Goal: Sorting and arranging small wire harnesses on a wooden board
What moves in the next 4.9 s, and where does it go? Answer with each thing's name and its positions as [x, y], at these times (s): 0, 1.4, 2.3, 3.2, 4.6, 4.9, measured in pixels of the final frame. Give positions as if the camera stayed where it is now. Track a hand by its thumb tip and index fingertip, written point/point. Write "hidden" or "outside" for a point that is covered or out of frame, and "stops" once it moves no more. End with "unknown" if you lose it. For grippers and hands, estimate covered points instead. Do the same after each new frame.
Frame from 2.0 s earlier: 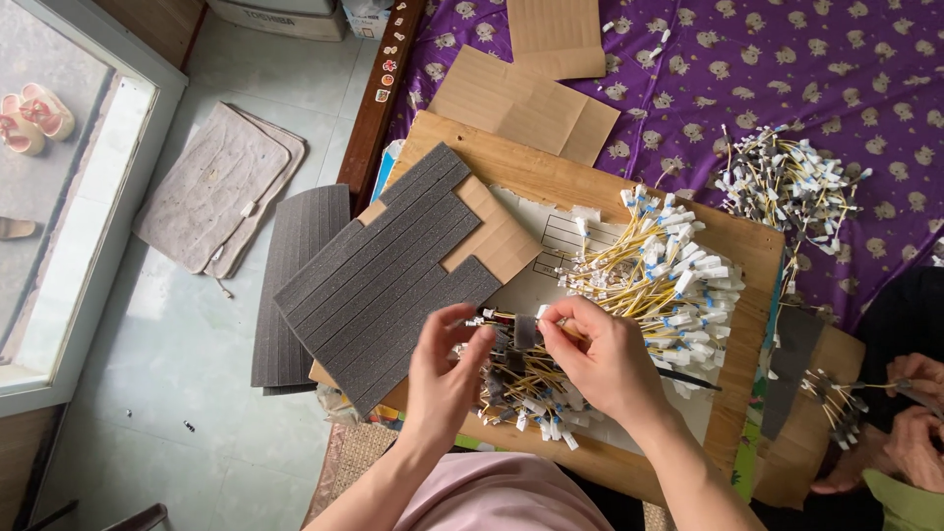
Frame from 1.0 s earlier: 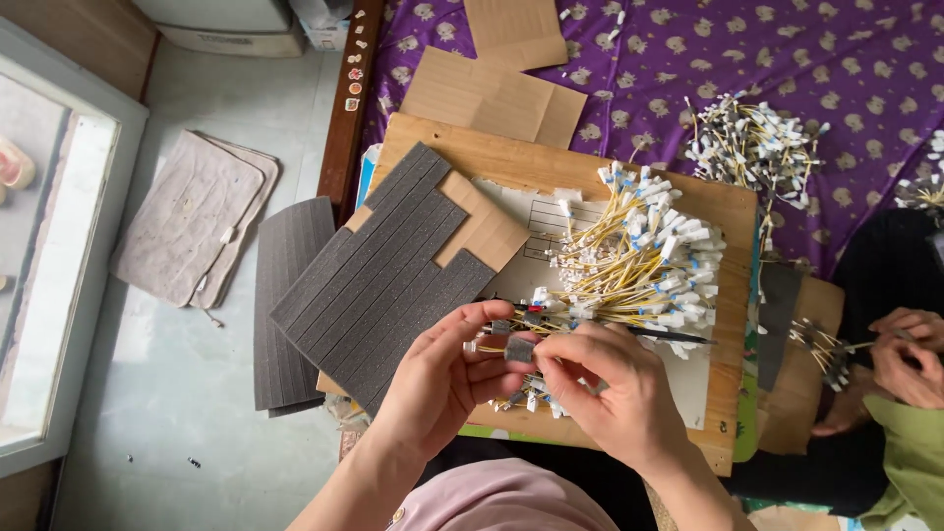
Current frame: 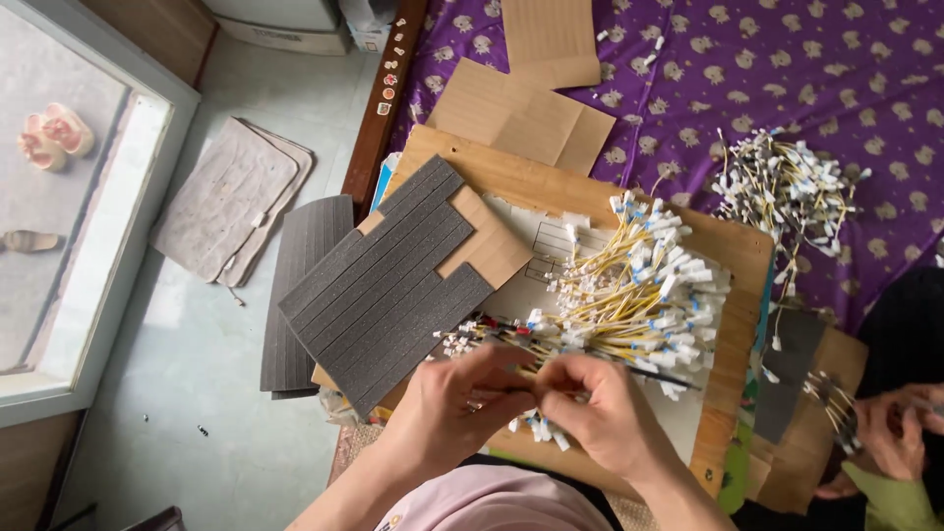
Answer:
gray foam strip sheet on brown backing: [401, 282] [404, 300] [407, 298] [389, 301] stops
yellow wire harness with white connectors: hidden [582, 302] [553, 327] [507, 332] [507, 340] [512, 328]
yellow wire harness with white connectors: hidden [589, 296] [543, 313] [532, 321] [531, 331] [546, 315]
small gray foam strip: hidden [429, 185] [414, 194] [474, 346] [495, 344] [504, 339]
left hand: [530, 404]/[529, 371] [459, 211]/[440, 187] [415, 204]/[428, 201] [464, 358]/[470, 351] [499, 338]/[498, 353] [494, 346]/[477, 363]
right hand: [536, 399]/[539, 410] [600, 314]/[591, 320] [551, 339]/[556, 326] [511, 339]/[525, 338] [517, 351]/[514, 345] [524, 334]/[524, 343]

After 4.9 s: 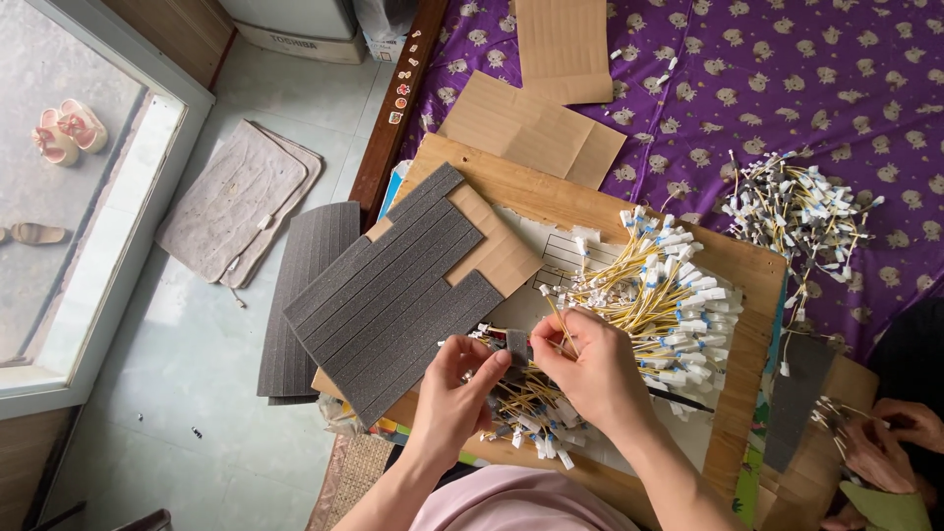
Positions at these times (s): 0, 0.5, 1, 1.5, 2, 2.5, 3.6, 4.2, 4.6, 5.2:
yellow wire harness with white connectors: [527, 335] [526, 359] [511, 363] [517, 377] [511, 371] hidden hidden hidden hidden hidden
yellow wire harness with white connectors: [563, 326] [564, 353] [559, 364] [564, 365] [591, 330] [543, 337] [529, 345] stops
small gray foam strip: [518, 345] [509, 354] [504, 362] [509, 375] hidden hidden hidden hidden hidden hidden
small gray foam strip: hidden hidden hidden hidden hidden [438, 182] [425, 188] [503, 357] [508, 350] [512, 345]
left hand: [506, 351]/[487, 365] [459, 334]/[512, 353] [483, 354]/[496, 346] [507, 397]/[504, 326] [501, 378]/[499, 369] [433, 194]/[441, 196] [412, 194]/[425, 189] [499, 371]/[492, 365] [507, 359]/[500, 360] [506, 342]/[497, 363]
right hand: [539, 342]/[537, 351] [533, 374]/[538, 380] [530, 375]/[530, 378] [529, 383]/[535, 396] [577, 327]/[570, 379] [535, 345]/[520, 323] [524, 350]/[521, 316] [525, 352]/[517, 331] [528, 354]/[518, 330] [533, 351]/[530, 356]

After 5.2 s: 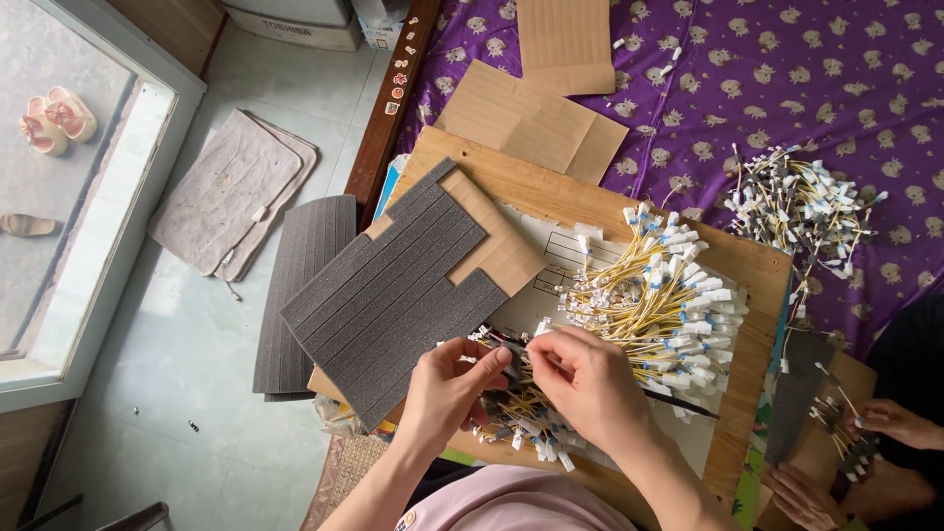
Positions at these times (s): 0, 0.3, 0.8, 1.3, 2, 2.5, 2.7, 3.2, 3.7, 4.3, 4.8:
yellow wire harness with white connectors: [531, 351] [527, 355] [525, 379] [523, 379] [527, 385] [534, 388] [533, 389] hidden hidden hidden hidden
yellow wire harness with white connectors: hidden hidden hidden hidden hidden hidden hidden hidden [627, 336] [537, 336] [521, 341]
yellow wire harness with white connectors: hidden hidden hidden hidden hidden hidden hidden hidden [623, 330] [550, 323] [523, 325]
small gray foam strip: [513, 351] [513, 352] [513, 377] [511, 377] [516, 384] [530, 388] hidden hidden hidden hidden hidden
small gray foam strip: hidden hidden hidden hidden hidden hidden hidden hidden [443, 165] [403, 161] [405, 256]
left hand: [507, 348]/[497, 369] [466, 338]/[524, 366] [521, 391]/[508, 350] [467, 338]/[486, 330] [503, 363]/[488, 332] [532, 409]/[525, 362] [521, 396]/[521, 380] [459, 350]/[481, 332] [444, 178]/[438, 158] [405, 161]/[415, 165] [408, 278]/[407, 241]
right hand: [535, 358]/[532, 364] [542, 364]/[538, 367] [538, 385]/[536, 393] [533, 390]/[528, 389] [540, 391]/[537, 398] [552, 385]/[548, 396] [541, 392]/[534, 402] [651, 318]/[647, 312] [642, 343]/[640, 352] [539, 341]/[540, 350] [518, 347]/[524, 346]

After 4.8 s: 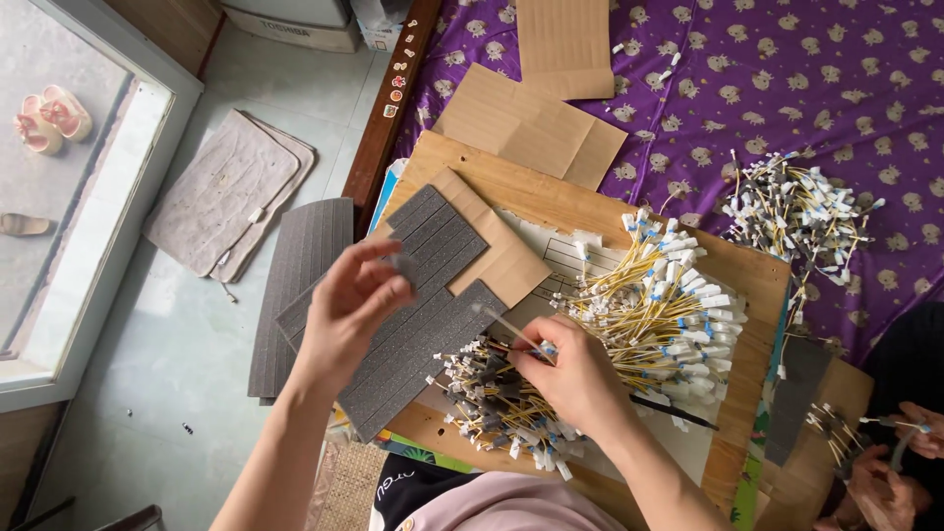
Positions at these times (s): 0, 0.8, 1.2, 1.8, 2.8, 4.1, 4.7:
yellow wire harness with white connectors: [516, 351] [521, 356] [520, 356] [531, 374] [511, 389] hidden hidden
yellow wire harness with white connectors: [519, 335] [536, 331] [530, 327] [543, 323] [526, 339] [515, 359] [519, 357]
small gray foam strip: [400, 265] [503, 355] [508, 359] [514, 373] hidden hidden hidden
left hand: [403, 288]/[402, 250] [503, 362]/[474, 306] [511, 356]/[480, 332] [486, 353]/[525, 359] [509, 393]/[501, 347] [423, 211]/[428, 168] [428, 211]/[399, 180]
right hand: [514, 356]/[519, 356] [525, 365]/[523, 359] [531, 358]/[529, 367] [539, 375]/[539, 369] [524, 374]/[551, 409] [521, 371]/[508, 360] [526, 370]/[512, 361]

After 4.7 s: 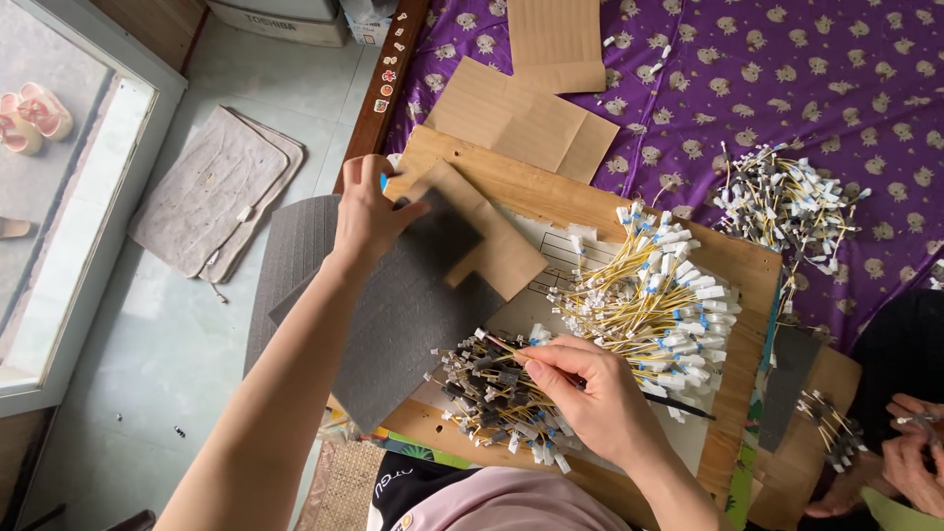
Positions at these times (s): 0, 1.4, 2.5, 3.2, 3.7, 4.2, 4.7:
yellow wire harness with white connectors: [522, 354] [538, 391] [523, 359] [530, 346] [530, 378] [531, 391] [513, 408]
small gray foam strip: [404, 201] [539, 404] [507, 363] [516, 361] [517, 383] [522, 389] hidden
left hand: [425, 209]/[395, 177] [538, 405]/[537, 416] [504, 357]/[503, 379] [484, 361]/[513, 418] [526, 408]/[524, 358] [504, 399]/[497, 319] [515, 404]/[520, 397]
right hand: [529, 367]/[515, 358] [523, 367]/[535, 297] [530, 363]/[523, 316] [545, 354]/[543, 362] [544, 384]/[548, 399] [540, 388]/[548, 409] [629, 341]/[611, 310]

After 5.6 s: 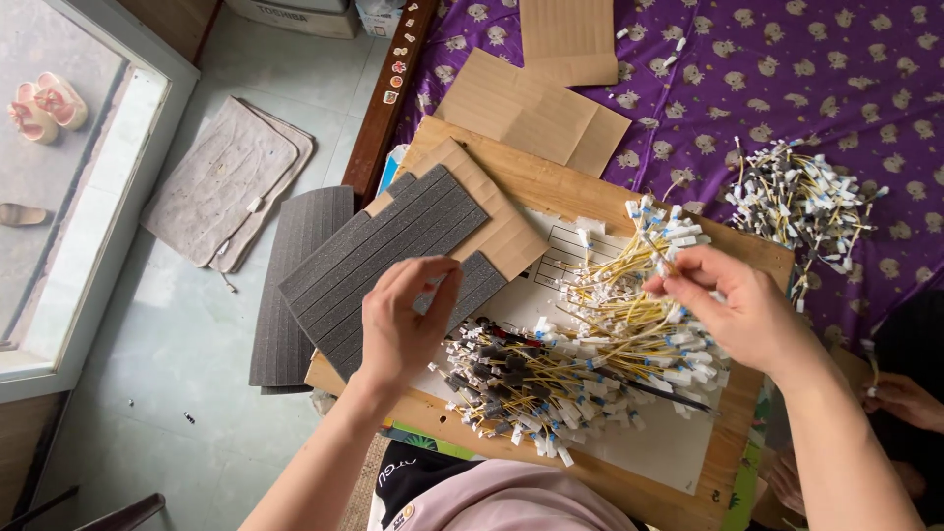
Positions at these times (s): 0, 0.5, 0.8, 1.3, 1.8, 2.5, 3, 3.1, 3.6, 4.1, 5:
small bunch of yellow wire harnesses: [656, 265] [736, 261] [688, 326] [609, 326] [590, 351] [554, 331] stops
small gray foam strip: hidden hidden hidden hidden hidden hidden hidden [429, 176] [426, 171] [507, 360] [517, 353]
left hand: [455, 273]/[460, 271] [463, 292]/[467, 290] [514, 297]/[516, 289] [587, 352]/[626, 288] [570, 357]/[580, 351] [487, 313]/[482, 298] [433, 195]/[422, 166] [442, 195]/[418, 166] [447, 195]/[410, 166] [506, 367]/[495, 372] [514, 346]/[486, 349]
right hand: [669, 287]/[652, 288] [765, 257]/[756, 239] [687, 290]/[671, 282] [575, 345]/[588, 255] [569, 375]/[579, 283] [522, 344]/[527, 345] [529, 351]/[532, 350] [531, 352]/[532, 350] [531, 352]/[532, 347] [535, 352]/[532, 345] [539, 358]/[535, 363]

